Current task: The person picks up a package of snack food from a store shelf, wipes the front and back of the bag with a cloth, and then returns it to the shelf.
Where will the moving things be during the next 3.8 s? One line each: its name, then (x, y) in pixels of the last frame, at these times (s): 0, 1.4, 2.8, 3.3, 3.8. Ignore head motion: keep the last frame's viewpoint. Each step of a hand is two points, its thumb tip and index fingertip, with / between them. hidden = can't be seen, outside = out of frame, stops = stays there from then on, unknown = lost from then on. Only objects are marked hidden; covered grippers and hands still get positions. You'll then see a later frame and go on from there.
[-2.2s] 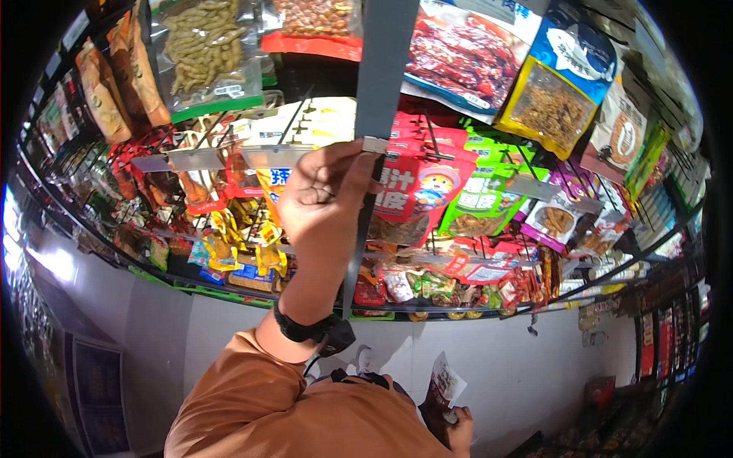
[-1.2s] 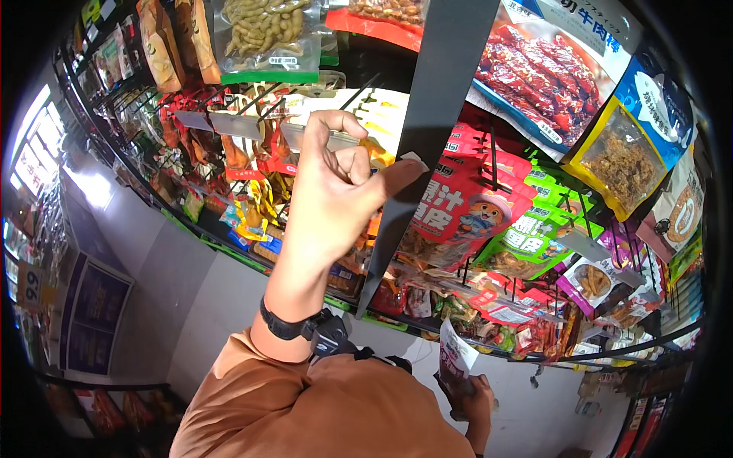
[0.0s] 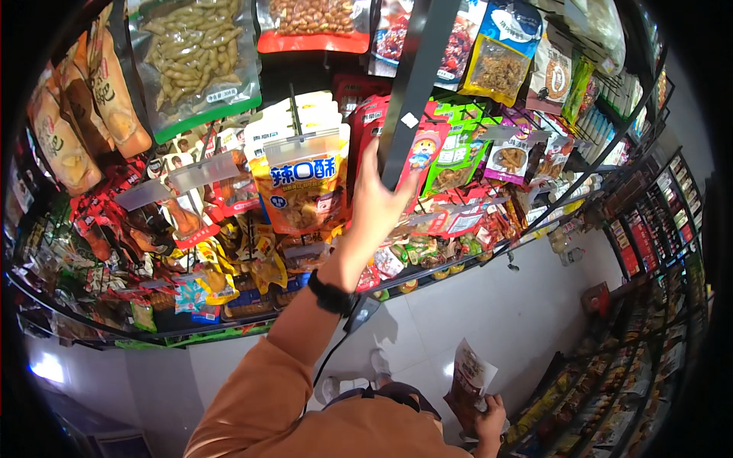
gray cleaning cloth: (460, 410) (594, 285) (580, 247) (603, 283) (603, 317)
white and red snack bag: (470, 380) (581, 269) (584, 233) (598, 269) (587, 332)
left hand: (410, 174)/(380, 142) (570, 304)/(574, 296) (597, 256)/(583, 250) (601, 290)/(592, 287) (591, 345)/(583, 341)
right hand: (479, 411)/(485, 399) (568, 311)/(578, 288) (585, 290)/(585, 277) (593, 323)/(598, 303) (592, 350)/(601, 330)

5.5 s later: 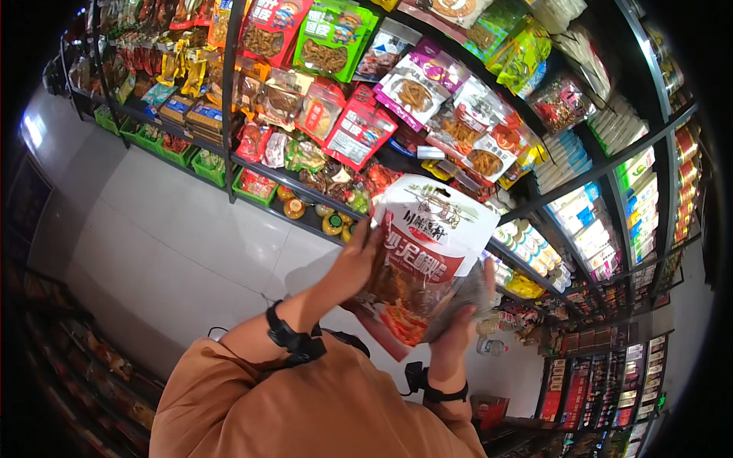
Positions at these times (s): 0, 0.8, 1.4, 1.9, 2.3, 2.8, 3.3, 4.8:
gray cleaning cloth: (464, 302) (293, 205) (374, 201) (436, 230) (422, 213) (390, 217) (399, 213) (369, 158)
white and red snack bag: (418, 263) (260, 190) (351, 199) (364, 117) (359, 97) (360, 103) (352, 105) (358, 101)
left hand: (375, 233)/(367, 214) (238, 192)/(281, 182) (353, 208)/(350, 200) (340, 137)/(374, 114) (345, 110)/(370, 93) (343, 106)/(374, 101) (335, 109)/(364, 101) (363, 162)/(373, 156)
right hand: (474, 306)/(485, 261) (278, 267)/(267, 226) (365, 239)/(364, 206) (445, 239)/(443, 222) (435, 224)/(435, 207) (401, 231)/(403, 213) (409, 231)/(411, 208) (425, 160)/(422, 145)

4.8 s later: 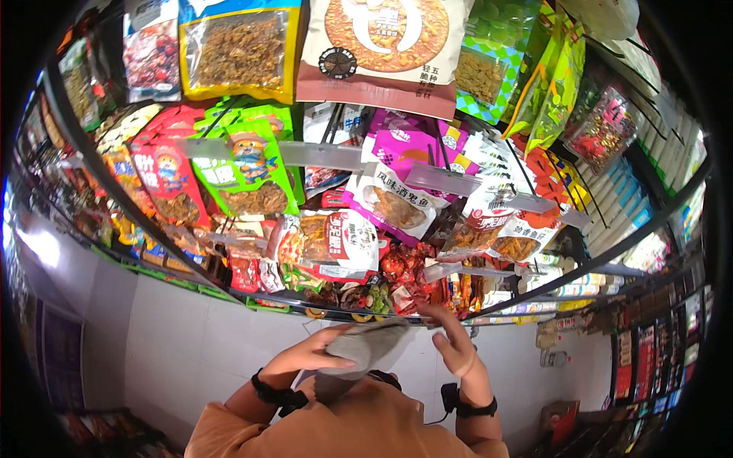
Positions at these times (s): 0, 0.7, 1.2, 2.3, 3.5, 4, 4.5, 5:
gray cleaning cloth: (361, 349) (286, 322) (387, 305) (483, 369) outside (532, 362) (561, 368) (488, 400)
white and red snack bag: (481, 223) (476, 218) (490, 267) (522, 328) outside (524, 427) (595, 361) (551, 406)
left hand: (353, 366)/(365, 339) (245, 312)/(265, 305) (373, 305)/(373, 284) (480, 403)/(485, 367) outside (534, 385)/(528, 363) (561, 388)/(558, 349) (510, 416)/(499, 392)
right hand: (432, 337)/(425, 309) (483, 226)/(503, 224) (493, 285)/(487, 273) (501, 385)/(490, 338) outside (535, 425)/(551, 388) (577, 398)/(563, 361) (549, 418)/(525, 390)

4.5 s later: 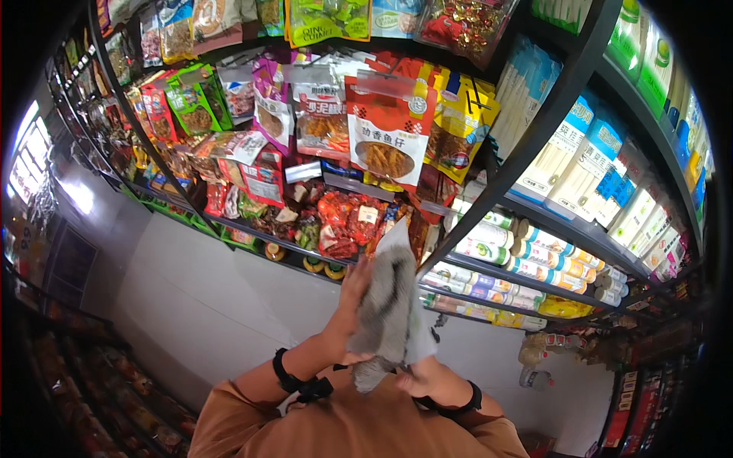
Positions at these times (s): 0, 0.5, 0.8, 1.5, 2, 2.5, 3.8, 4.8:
gray cleaning cloth: (385, 309) (301, 323) (210, 344) (210, 275) (252, 310) (233, 366) (309, 299) (161, 251)
white and red snack bag: (412, 300) (268, 276) (179, 322) (172, 307) (238, 308) (186, 280) (378, 263) (165, 201)
left hand: (383, 348)/(378, 271) (321, 361)/(328, 328) (223, 345)/(245, 318) (206, 339)/(241, 323) (236, 346)/(272, 306) (234, 309)/(260, 270) (326, 308)/(309, 263) (168, 291)/(157, 237)
right hand: (396, 377)/(393, 300) (292, 348)/(276, 280) (206, 384)/(179, 337) (173, 369)/(166, 319) (213, 363)/(248, 298) (214, 349)/(198, 290) (401, 262)/(408, 239) (170, 271)/(185, 238)

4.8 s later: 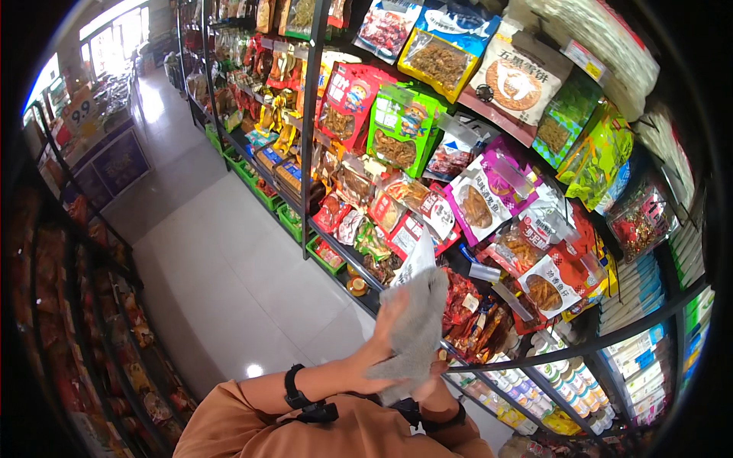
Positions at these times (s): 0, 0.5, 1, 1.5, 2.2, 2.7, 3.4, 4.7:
gray cleaning cloth: (412, 330) (355, 280) (388, 254) (482, 357) hidden hidden (307, 287) (384, 295)
white and red snack bag: (417, 266) (357, 290) (367, 313) (555, 334) (551, 349) (505, 337) (420, 208) (425, 200)
left hand: (414, 376)/(408, 310) (335, 316)/(373, 319) (346, 311)/(365, 293) (486, 357)/(492, 336) (528, 359)/(529, 344) (508, 365)/(514, 353) (325, 275)/(333, 275) (393, 290)/(397, 293)
right hand: (436, 362)/(415, 311) (339, 350)/(354, 300) (343, 367)/(355, 324) (551, 357)/(547, 321) (531, 375)/(554, 348) (493, 359)/(529, 339) (451, 222)/(445, 225) (524, 271)/(527, 263)

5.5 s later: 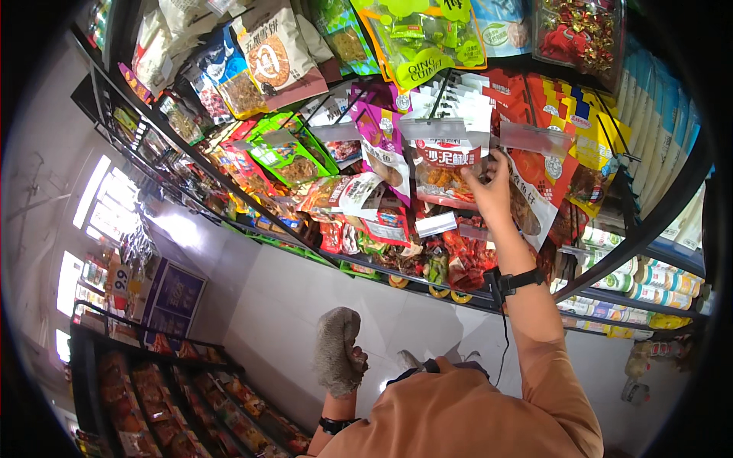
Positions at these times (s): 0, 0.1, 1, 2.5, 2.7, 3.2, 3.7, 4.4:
gray cleaning cloth: (338, 349) (337, 348) (351, 277) (543, 286) (557, 297) (498, 311) (428, 320) (393, 246)
white and red snack bag: (447, 164) (449, 169) (348, 277) (521, 376) (545, 379) (494, 352) (430, 272) (360, 288)
left hand: (334, 331)/(341, 323) (335, 329)/(340, 322) (345, 281)/(370, 268) (537, 356)/(556, 339) (546, 385)/(564, 358) (506, 356)/(510, 305) (432, 367)/(421, 310) (390, 276)/(416, 268)
right hand: (466, 170)/(491, 152) (461, 171)/(483, 158) (358, 318)/(362, 312) (487, 420)/(506, 380) (504, 417)/(535, 384) (485, 399)/(516, 323) (444, 328)/(443, 263) (346, 336)/(351, 302)

